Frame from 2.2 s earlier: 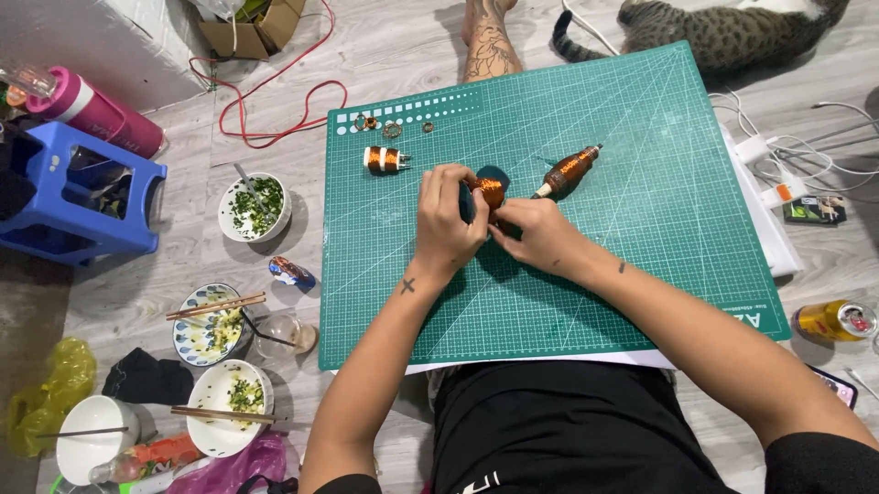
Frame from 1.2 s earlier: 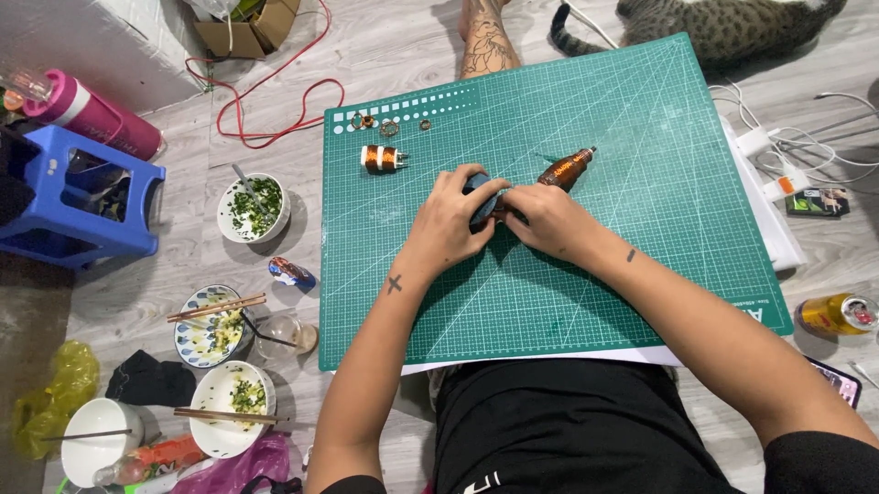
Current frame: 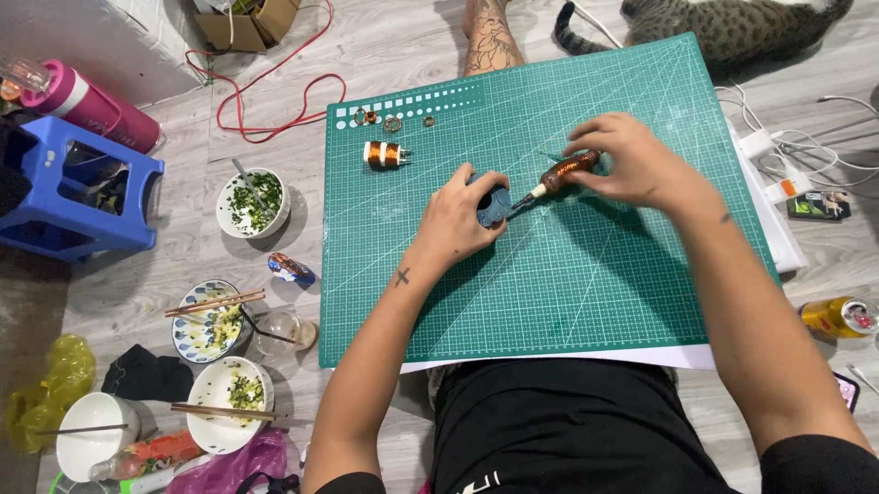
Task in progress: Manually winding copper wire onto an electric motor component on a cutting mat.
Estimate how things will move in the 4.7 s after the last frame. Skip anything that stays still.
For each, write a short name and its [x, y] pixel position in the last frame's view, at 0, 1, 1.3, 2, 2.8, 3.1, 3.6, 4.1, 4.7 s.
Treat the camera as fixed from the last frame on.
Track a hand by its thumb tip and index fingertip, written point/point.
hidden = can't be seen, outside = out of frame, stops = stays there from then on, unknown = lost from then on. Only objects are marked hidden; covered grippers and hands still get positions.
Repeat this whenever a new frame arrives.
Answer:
blue spool of copper wire: [490, 204] [391, 169] [377, 185] [482, 219] [479, 191] [503, 239] [489, 205] [479, 190] [484, 202]
screwdriver wrapped in copper wire: [567, 170] [636, 118] [647, 109] stops
left hand: [500, 220]/[508, 184] [401, 187]/[395, 145] [383, 186]/[365, 141] [500, 223]/[494, 184] [472, 170]/[463, 161] [489, 207]/[512, 204] [489, 191]/[485, 179] [465, 174]/[462, 165] [475, 184]/[473, 179]
right hand: [572, 178]/[569, 155] [665, 119]/[652, 99] [675, 118]/[662, 87] [518, 201]/[515, 199] [507, 229]/[514, 235] [527, 187]/[518, 190] [522, 197]/[507, 198] [505, 229]/[496, 230] [513, 214]/[503, 218]

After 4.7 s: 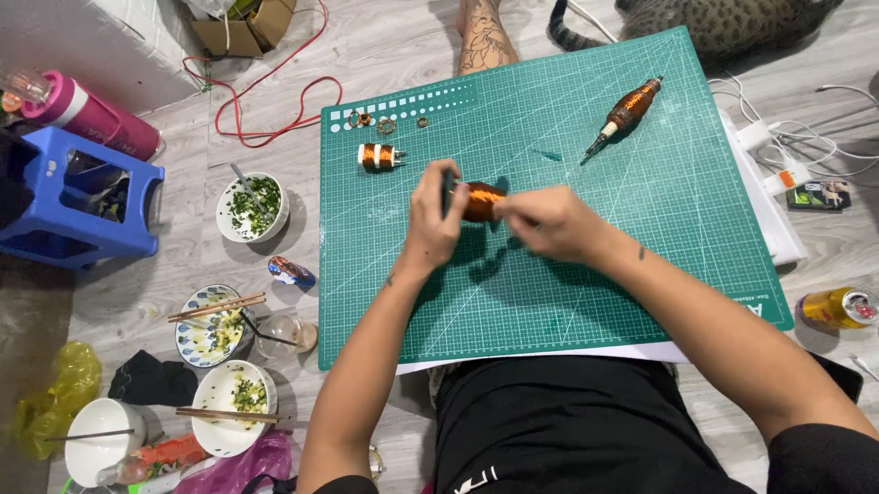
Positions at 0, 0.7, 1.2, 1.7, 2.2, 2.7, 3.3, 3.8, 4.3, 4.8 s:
blue spool of copper wire: [477, 200] [471, 193] [463, 185] [463, 195] [481, 225] [477, 211] [471, 199] [463, 184] [455, 176] [483, 222]
left hand: [467, 183]/[466, 177] [458, 176]/[457, 169] [446, 168]/[446, 163] [438, 171]/[449, 166] [473, 199]/[479, 194] [474, 191]/[475, 181] [465, 174]/[464, 170] [449, 160]/[446, 160] [432, 154]/[445, 148] [482, 199]/[482, 189]
right hand: [506, 212]/[495, 216] [516, 199]/[496, 202] [490, 245]/[482, 246] [491, 235]/[497, 243] [518, 185]/[510, 192] [526, 168]/[511, 173] [521, 180]/[510, 184] [498, 229]/[497, 238] [501, 232]/[494, 226] [526, 172]/[516, 174]

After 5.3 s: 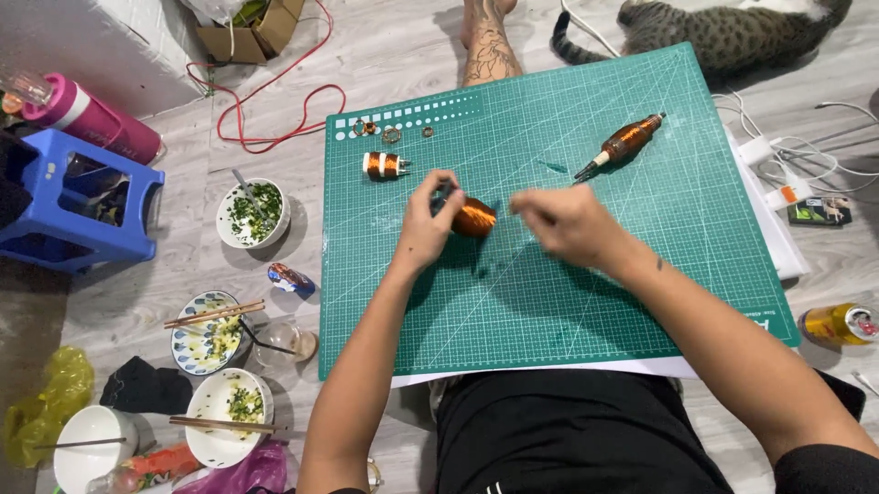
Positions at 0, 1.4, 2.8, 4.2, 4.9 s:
blue spool of copper wire: [468, 215] [493, 232] [468, 191] [543, 170] [542, 174]
left hand: [465, 191]/[463, 189] [490, 205]/[488, 201] [444, 172]/[453, 173] [496, 131]/[479, 107] [249, 138]/[212, 112]
right hand: [523, 205]/[507, 210] [526, 192]/[522, 202] [515, 228]/[507, 234] [559, 146]/[564, 180] [560, 158]/[551, 178]

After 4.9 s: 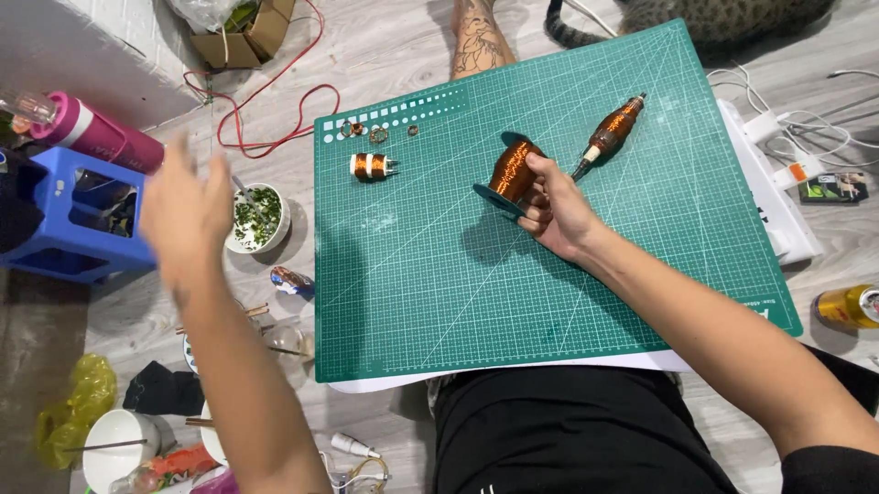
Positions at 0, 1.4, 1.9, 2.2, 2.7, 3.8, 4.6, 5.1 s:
blue spool of copper wire: [512, 176] [501, 189] [503, 188] [498, 186] [499, 189] [512, 164] [425, 154] [491, 207]
left hand: [218, 159]/[182, 135] [402, 128]/[401, 110] [326, 110]/[302, 89] [345, 396]/[351, 386] [441, 337]/[435, 342] [523, 184]/[467, 127] [412, 145]/[407, 146] [483, 187]/[493, 186]
right hand: [528, 159]/[522, 179] [507, 163]/[518, 190] [513, 168]/[523, 190] [507, 169]/[508, 190] [507, 171]/[513, 193] [529, 147]/[529, 180] [491, 207]/[478, 203] [515, 173]/[505, 174]

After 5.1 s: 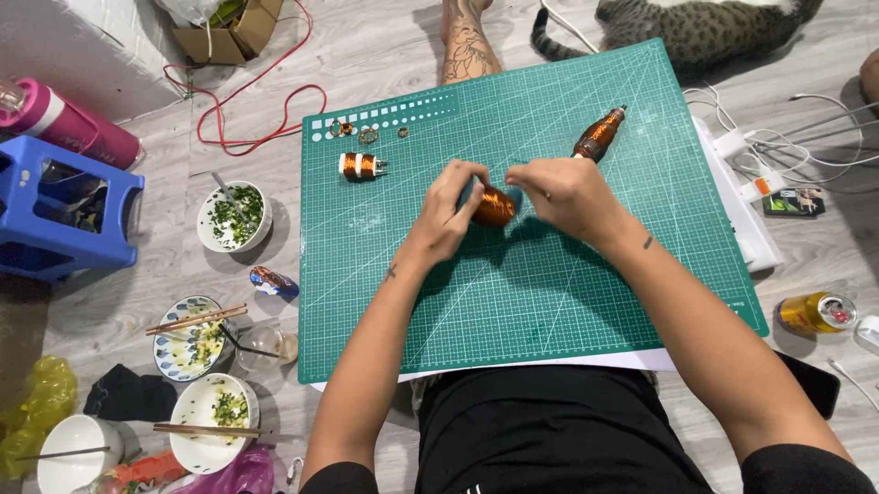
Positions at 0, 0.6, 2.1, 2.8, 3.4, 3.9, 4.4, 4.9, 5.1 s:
blue spool of copper wire: [489, 204] [462, 169] [476, 170] [471, 173] [439, 169] [427, 162] [407, 159] [283, 133] [175, 141]
screwdriver wrapped in copper wire: [597, 136] [597, 136] [597, 136] [597, 136] [597, 136] [597, 136] [497, 135] [575, 113] [607, 83]
left hand: [482, 184]/[492, 185] [443, 160]/[443, 160] [487, 187]/[474, 147] [487, 199]/[467, 155] [468, 184]/[446, 151] [451, 175]/[431, 142] [429, 171]/[410, 137] [318, 132]/[281, 115] [202, 127]/[157, 118]
right hand: [514, 172]/[505, 173] [484, 211]/[489, 211] [473, 186]/[522, 212] [486, 190]/[501, 201] [485, 188]/[471, 180] [540, 162]/[506, 116] [516, 125]/[485, 111] [613, 107]/[599, 87] [639, 98]/[631, 76]

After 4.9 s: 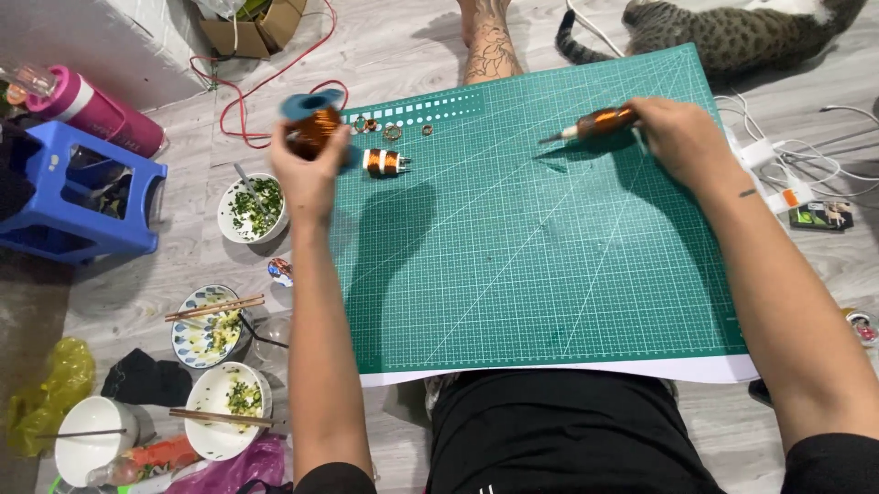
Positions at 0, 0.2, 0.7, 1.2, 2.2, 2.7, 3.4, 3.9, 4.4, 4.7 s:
blue spool of copper wire: [315, 130] [212, 135] [321, 160] [458, 190] [474, 195] [521, 232] [482, 204] [482, 222] [476, 195] [497, 219]
screwdriver wrapped in copper wire: [602, 122] [636, 94] [642, 105] [639, 112] stops
left hand: [349, 131]/[313, 114] [238, 121]/[196, 112] [364, 172]/[318, 131] [483, 210]/[456, 174] [491, 211]/[460, 179] [501, 221]/[517, 213] [471, 192]/[473, 191] [456, 196]/[469, 199] [477, 192]/[457, 189] [495, 208]/[490, 204]
right hand: [640, 118]/[628, 98] [667, 110]/[660, 88] [673, 108]/[663, 61] [492, 221]/[466, 210] [517, 204]/[505, 204] [534, 175]/[523, 176] [511, 210]/[495, 208] [519, 203]/[509, 211] [504, 220]/[501, 218] [517, 194]/[514, 199]

